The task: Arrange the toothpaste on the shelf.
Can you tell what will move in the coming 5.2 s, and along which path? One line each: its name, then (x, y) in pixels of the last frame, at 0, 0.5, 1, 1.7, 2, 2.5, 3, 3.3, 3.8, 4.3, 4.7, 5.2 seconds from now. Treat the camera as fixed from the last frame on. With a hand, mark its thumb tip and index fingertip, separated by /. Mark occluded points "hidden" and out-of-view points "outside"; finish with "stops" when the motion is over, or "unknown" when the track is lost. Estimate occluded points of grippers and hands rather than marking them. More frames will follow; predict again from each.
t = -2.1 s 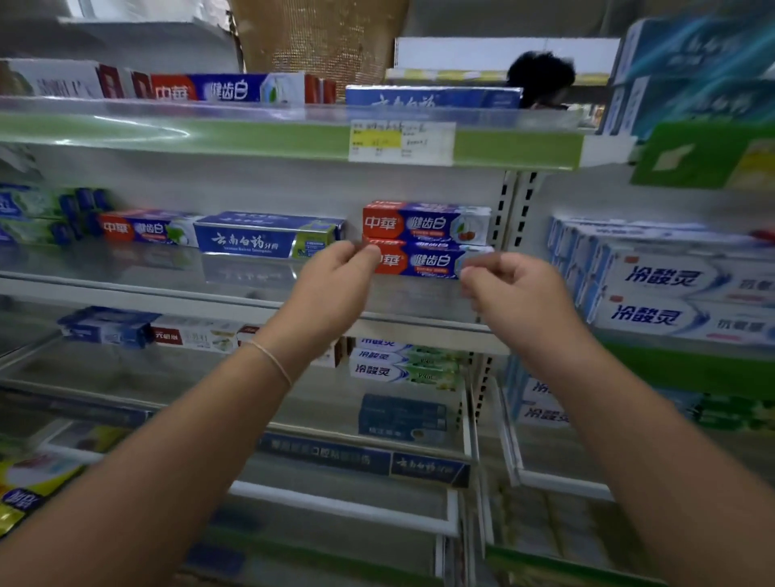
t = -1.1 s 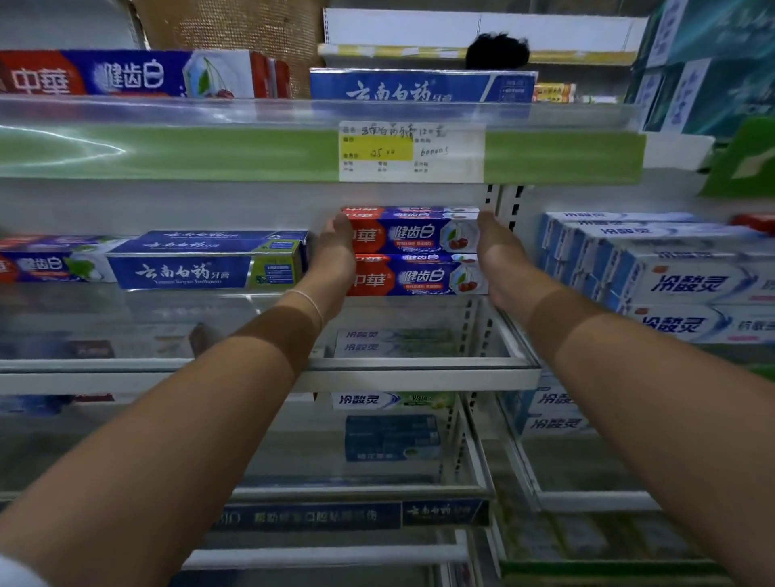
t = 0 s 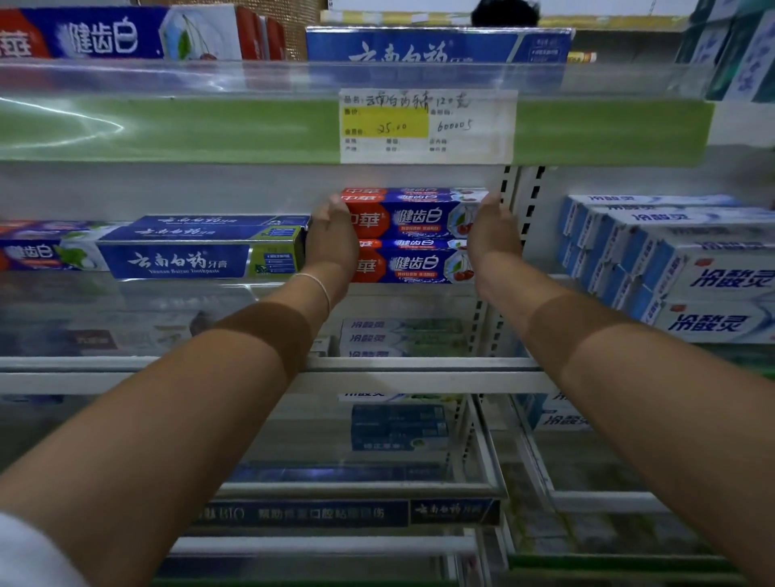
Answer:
large stack of white and blue Lengsuanling toothpaste boxes: (702, 272) (702, 272) (702, 272) (702, 272) (702, 272) (702, 272) (702, 272) (702, 272) (689, 270) (665, 267) (660, 269) (653, 268)
left hand: (334, 193)/(347, 206) (332, 200)/(343, 210) (336, 191)/(351, 206) (341, 193)/(360, 216) (339, 194)/(356, 217) (398, 169)/(380, 180) (667, 197)/(627, 181) (747, 199)/(686, 197) (754, 202)/(660, 199) (708, 205)/(622, 213) (658, 199)/(649, 225) (623, 188)/(619, 209)
right hand: (494, 190)/(468, 209) (491, 189)/(468, 215) (492, 206)/(474, 214) (492, 196)/(453, 224) (488, 193)/(456, 224) (517, 182)/(518, 180) (692, 182)/(656, 179) outside/(748, 209) outside outside outside/(763, 232) outside/(774, 202)

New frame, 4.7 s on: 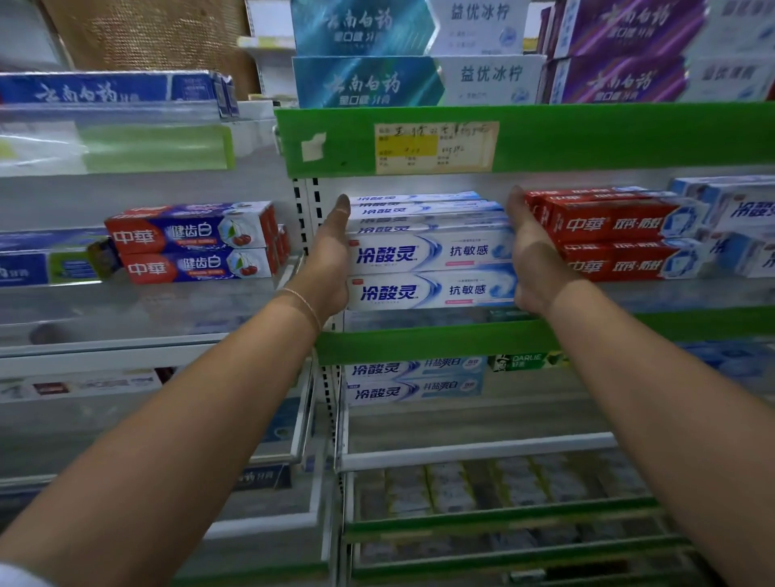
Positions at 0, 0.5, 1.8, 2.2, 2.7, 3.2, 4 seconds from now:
large stack of white and blue Lengsuanling toothpaste boxes: (430, 257) (425, 256) (429, 256) (431, 252) (432, 251) (456, 250) (456, 250)
left hand: (353, 197)/(374, 219) (338, 190)/(360, 208) (335, 196)/(369, 215) (353, 184)/(360, 214) (350, 183)/(365, 220) (449, 213)/(431, 190) (670, 195)/(598, 185)
right hand: (513, 179)/(490, 221) (517, 176)/(486, 196) (531, 184)/(494, 209) (521, 184)/(477, 208) (515, 194)/(484, 216) (563, 176)/(534, 190) (756, 172)/(713, 181)

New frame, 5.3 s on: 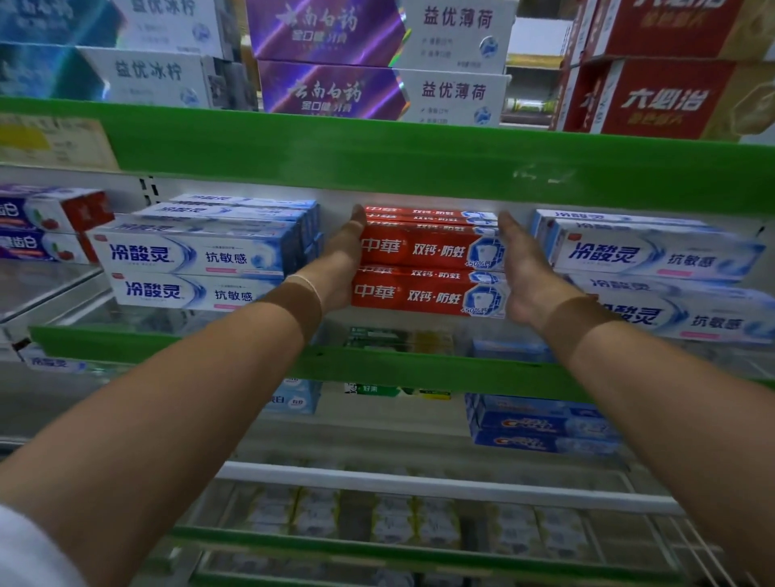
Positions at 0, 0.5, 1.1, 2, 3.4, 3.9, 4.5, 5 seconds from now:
left hand: (364, 207)/(388, 241) (365, 200)/(384, 228) (365, 204)/(388, 232) (370, 209)/(385, 244) (392, 210)/(365, 209) (564, 232)/(546, 275) (633, 228)/(595, 240) (597, 218)/(563, 253)
right hand: (500, 217)/(474, 242) (504, 205)/(462, 238) (507, 211)/(466, 238) (516, 215)/(479, 242) (513, 208)/(516, 213) (652, 237)/(625, 246) outside (759, 237)/(697, 258)

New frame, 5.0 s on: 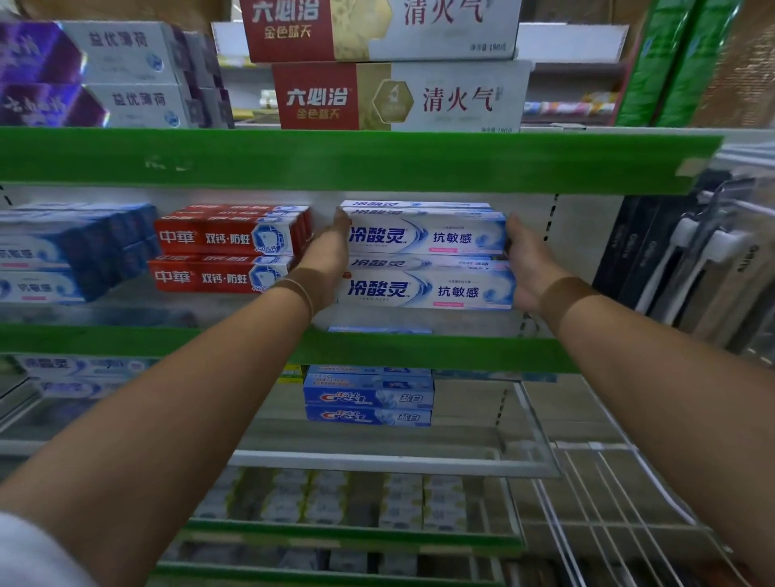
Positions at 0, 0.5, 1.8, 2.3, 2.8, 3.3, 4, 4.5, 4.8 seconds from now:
small stack of white and blue Lengsuanling toothpaste boxes: (426, 257) (420, 256) (418, 254) (418, 249) (418, 258) (414, 257) stops
left hand: (345, 204)/(352, 238) (339, 207)/(343, 232) (343, 214)/(348, 238) (331, 201)/(349, 224) (334, 197)/(332, 225) (331, 204)/(349, 226) (325, 190)/(325, 226) (326, 194)/(319, 228) (321, 198)/(319, 209)
right hand: (507, 214)/(469, 236) (496, 212)/(458, 231) (499, 210)/(457, 232) (508, 201)/(473, 224) (501, 206)/(468, 231) (498, 208)/(458, 231) (494, 188)/(478, 212) (483, 191)/(468, 216) (495, 208)/(497, 216)

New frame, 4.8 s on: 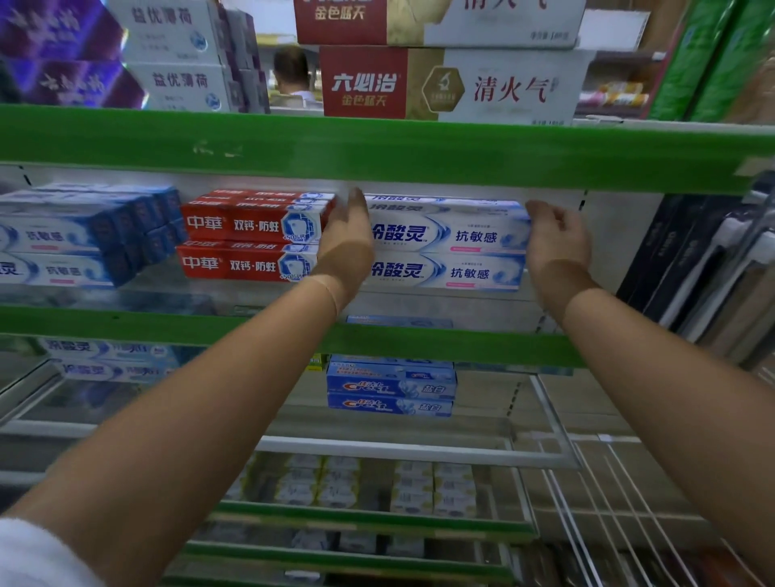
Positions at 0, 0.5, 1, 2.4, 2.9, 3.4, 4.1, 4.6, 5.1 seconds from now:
left hand: (358, 187)/(351, 198) (398, 256)/(385, 239) (386, 263)/(372, 223) outside outside outside outside/(365, 2) outside/(360, 11) outside
right hand: (532, 201)/(531, 209) (495, 235)/(513, 213) (507, 238)/(519, 206) outside outside outside/(514, 2) outside outside/(505, 1) outside

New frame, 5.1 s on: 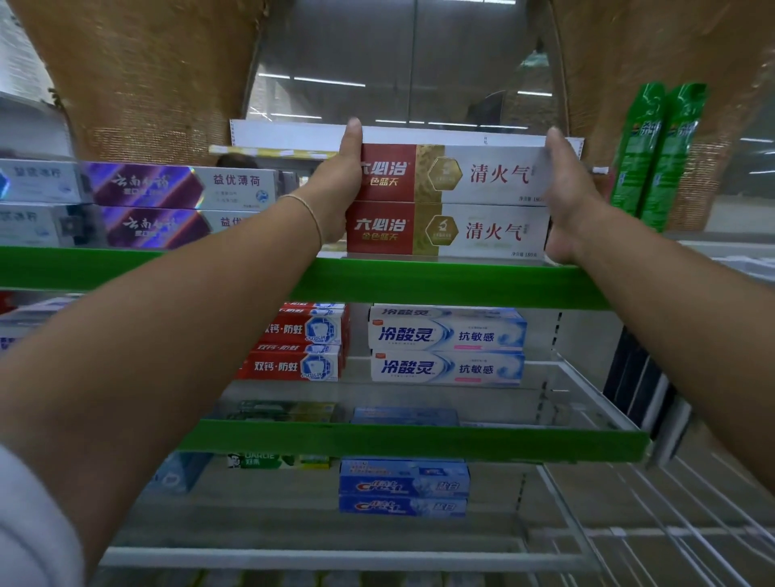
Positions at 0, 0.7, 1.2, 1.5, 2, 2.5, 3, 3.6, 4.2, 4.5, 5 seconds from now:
stack of purple and silver Yunnan Baiyao toothpaste boxes: (184, 206) (184, 206) (184, 206) (184, 206) (197, 209) (206, 209) (225, 209) (225, 209) (219, 209) (215, 209) (145, 209)
left hand: (359, 121)/(387, 171) (287, 97)/(295, 113) (78, 74)/(123, 111) (54, 85)/(103, 113) (105, 118)/(141, 153) (134, 148)/(139, 170) (149, 163)/(165, 178) (154, 164)/(168, 180) (149, 157)/(166, 180) (127, 130)/(149, 165) (53, 106)/(51, 150)
right hand: (554, 132)/(498, 173) (408, 88)/(431, 70) (294, 126)/(312, 140) (273, 139)/(298, 161) (272, 134)/(309, 171) (275, 140)/(279, 184) (284, 145)/(273, 182) (288, 151)/(270, 182) (280, 156)/(261, 184) (276, 149)/(271, 176) (122, 103)/(180, 83)

